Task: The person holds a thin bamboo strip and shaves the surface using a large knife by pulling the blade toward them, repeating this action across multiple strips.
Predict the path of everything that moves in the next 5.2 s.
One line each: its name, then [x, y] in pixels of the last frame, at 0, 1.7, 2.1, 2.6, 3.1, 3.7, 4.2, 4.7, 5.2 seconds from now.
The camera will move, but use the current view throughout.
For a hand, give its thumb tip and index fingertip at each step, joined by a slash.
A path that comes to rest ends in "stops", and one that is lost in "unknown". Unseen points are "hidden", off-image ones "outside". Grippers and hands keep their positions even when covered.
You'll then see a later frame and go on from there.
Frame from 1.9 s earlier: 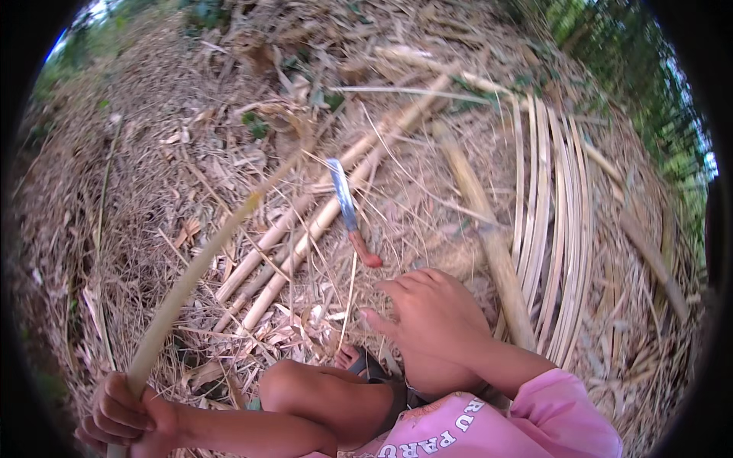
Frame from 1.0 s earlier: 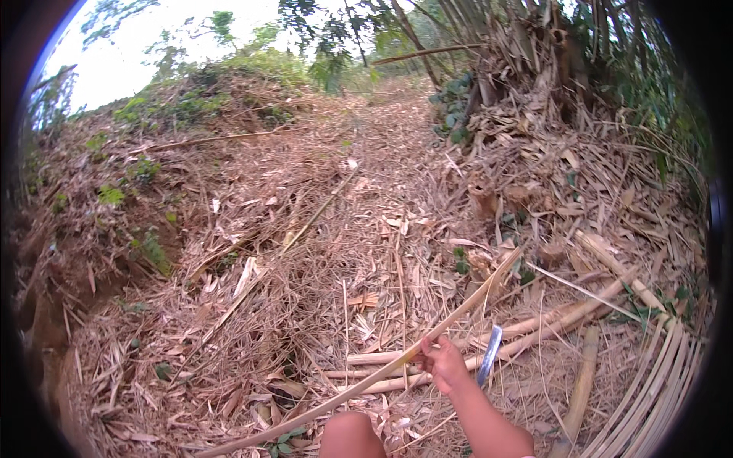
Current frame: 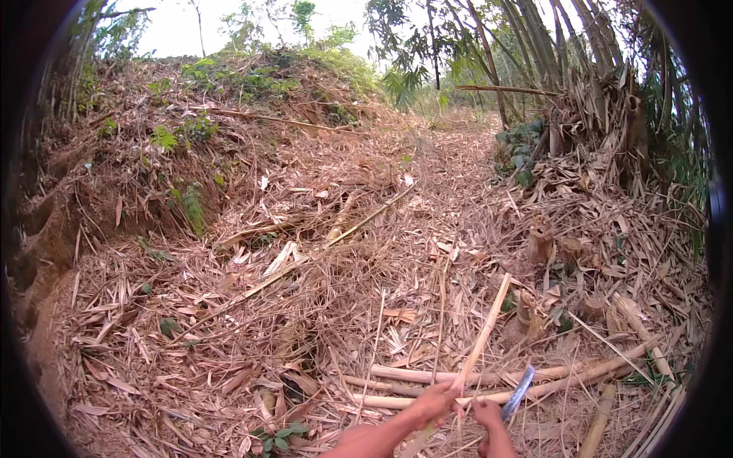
thin bamboo strip: [452, 395] [492, 353] [481, 354] [487, 384] [473, 391] [475, 409] [517, 408] [548, 412] [583, 441]
large knife with reddish handle: [512, 403] [614, 305] [479, 374] [455, 407] [454, 405] [505, 380] [497, 412] [540, 428] outside
left hand: [461, 385]/[465, 394] [485, 356]/[489, 374] [452, 393]/[461, 405] [462, 406]/[464, 425] [449, 413]/[456, 426] [459, 414]/[463, 430] [494, 411]/[494, 427] [528, 402]/[531, 428] [559, 455]/outside
right hand: [471, 402]/[480, 403] [586, 349]/[594, 340] [490, 409]/[502, 394] [468, 425]/[489, 415] [472, 410]/[498, 410] [507, 390]/[524, 394] [490, 420]/[509, 439] [527, 434]/[532, 443] outside

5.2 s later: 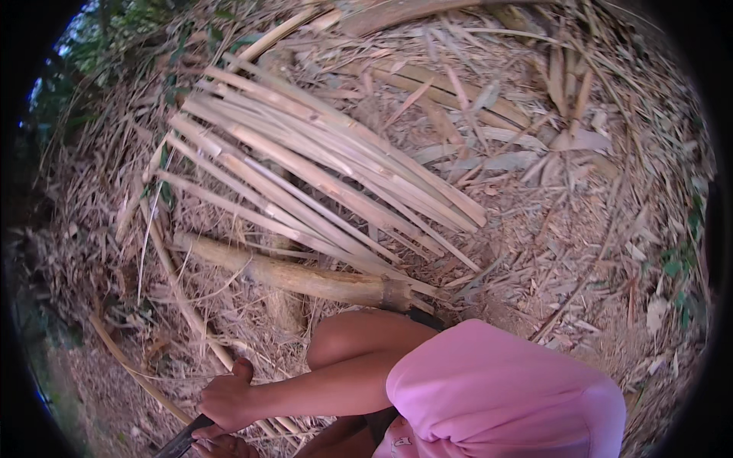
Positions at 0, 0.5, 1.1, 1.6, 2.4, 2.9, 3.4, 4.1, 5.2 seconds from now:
thin bamboo strip: [172, 409] [250, 453] [283, 436] [320, 441] [347, 441] [339, 439] [309, 424] [308, 414] [271, 447]
large knife with reddish handle: [192, 433] [217, 436] [296, 454] [300, 439] [213, 336] [216, 278] [336, 198] [195, 357] [286, 457]
left hand: [187, 444]/[222, 439] outside/[267, 451] [308, 450]/[324, 444] [342, 453]/[351, 451] outside/[382, 457] outside/[381, 457] [323, 438]/[345, 431] [334, 454]/[360, 440] outside
right hand: [205, 436]/[230, 414] [227, 445]/[248, 422] outside/[306, 421] [295, 433]/[297, 399] [251, 364]/[277, 329] [239, 290]/[286, 268] [331, 246]/[337, 254] [231, 400]/[253, 395] [302, 453]/[302, 418]

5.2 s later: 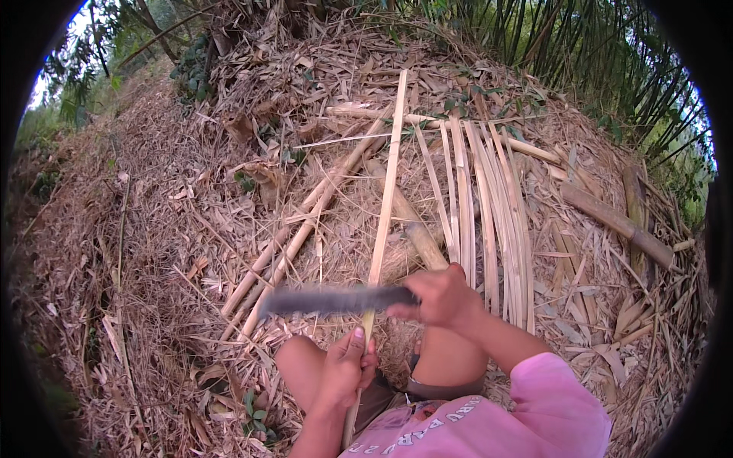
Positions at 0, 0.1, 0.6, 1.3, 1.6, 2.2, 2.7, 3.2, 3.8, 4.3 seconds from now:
thin bamboo strip: [373, 281] [378, 277] [364, 284] [377, 310] [365, 327] [371, 273] [108, 225] [263, 287] [348, 270] [342, 272]
large knife with reddish handle: [361, 300] [370, 297] [387, 247] [436, 186] [452, 188] [368, 233] [312, 277] [304, 232] [341, 242] [369, 227]
left hand: [360, 330]/[374, 350] [358, 334]/[372, 354] [349, 342]/[361, 361] [344, 370]/[355, 389] [336, 382]/[348, 403] [352, 302]/[370, 310] [76, 180]/[98, 166] [160, 328]/[169, 303] [259, 353]/[228, 324] [299, 344]/[305, 362]
right hand: [393, 304]/[423, 288] [399, 295]/[429, 279] [399, 272]/[420, 276] [438, 215]/[448, 227] [460, 205]/[467, 225] [387, 263]/[393, 263] [319, 343]/[315, 310] [307, 281]/[328, 252] [366, 269]/[378, 245] [392, 261]/[405, 225]

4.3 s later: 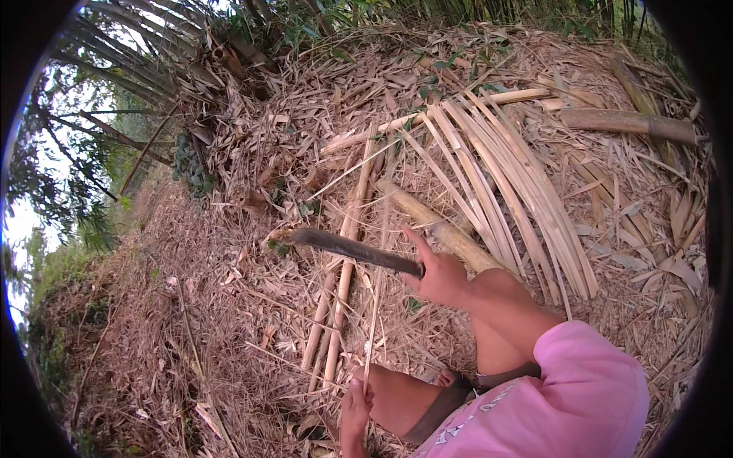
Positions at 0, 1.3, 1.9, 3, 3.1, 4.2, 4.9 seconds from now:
thin bamboo strip: [376, 303] [376, 302] [384, 293] [406, 315] [401, 307] [364, 375] [383, 337]
large knife with reddish handle: [378, 258] [376, 347] [394, 340] [407, 306] [411, 320] [352, 259] [384, 270]
left hand: [358, 379]/[369, 393] [386, 351]/[394, 351] [392, 340]/[403, 342] [414, 365]/[426, 370] [415, 364]/[426, 368] [392, 391]/[393, 385] [392, 389]/[407, 396]
right hand: [411, 279]/[409, 241] [400, 321]/[404, 316] [420, 312]/[420, 306] [430, 287]/[430, 280] [431, 293]/[430, 288] [361, 272]/[366, 261] [412, 278]/[416, 273]

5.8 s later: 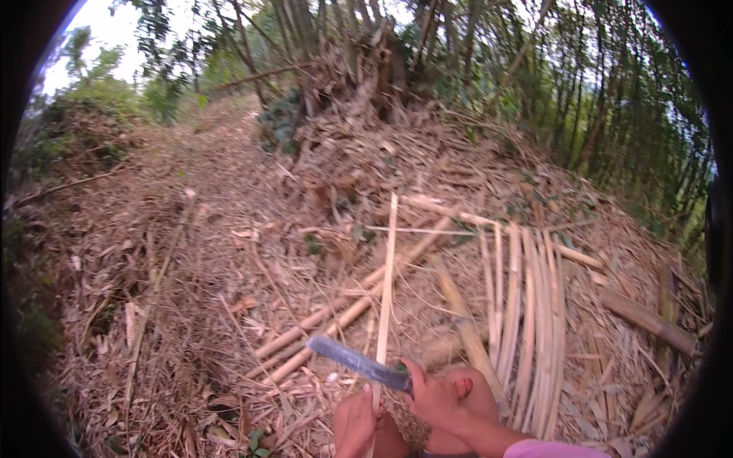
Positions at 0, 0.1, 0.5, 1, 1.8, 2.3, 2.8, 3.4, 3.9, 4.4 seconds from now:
thin bamboo strip: [381, 349] [377, 349] [366, 334] [360, 339] [377, 333] [371, 326] [384, 325] [370, 325] [381, 327] [355, 322]
large knife with reddish handle: [384, 374] [370, 387] [367, 369] [363, 375] [373, 373] [370, 374] [379, 371] [369, 373] [379, 371] [357, 366]
left hand: [366, 390]/[378, 405] [359, 381]/[370, 398] [355, 360]/[363, 379] [352, 365]/[356, 381] [364, 367]/[369, 380] [358, 363]/[363, 379] [368, 361]/[367, 378] [355, 362]/[356, 382] [367, 360]/[370, 377] [345, 353]/[355, 366]
right hand: [407, 394]/[410, 361] [396, 401]/[395, 360] [476, 364]/[475, 360] [456, 392]/[460, 387] [417, 399]/[434, 382] [465, 431]/[477, 425] [468, 406]/[474, 392] [475, 395]/[478, 389] [484, 405]/[486, 399] [446, 382]/[443, 367]

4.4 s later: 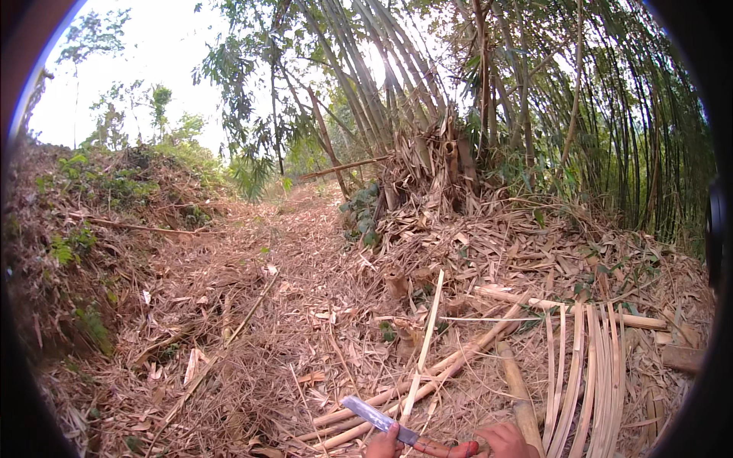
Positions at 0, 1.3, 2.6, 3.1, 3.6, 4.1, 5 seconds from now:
thin bamboo strip: [411, 396] [416, 403] [475, 409] [488, 420] [480, 436] [480, 452] [471, 450]
large knife with reddish handle: [405, 435] [405, 446] [462, 432] [482, 440] [502, 415] [556, 368] [508, 416]
left hand: [396, 422]/[404, 435] [395, 432]/[398, 444] outside outside outside outside outside
right hand: [482, 448]/[482, 435] outside [496, 431]/[506, 427] [521, 414]/[531, 414] [533, 409]/[542, 406] [562, 400]/[570, 397] [539, 405]/[546, 404]

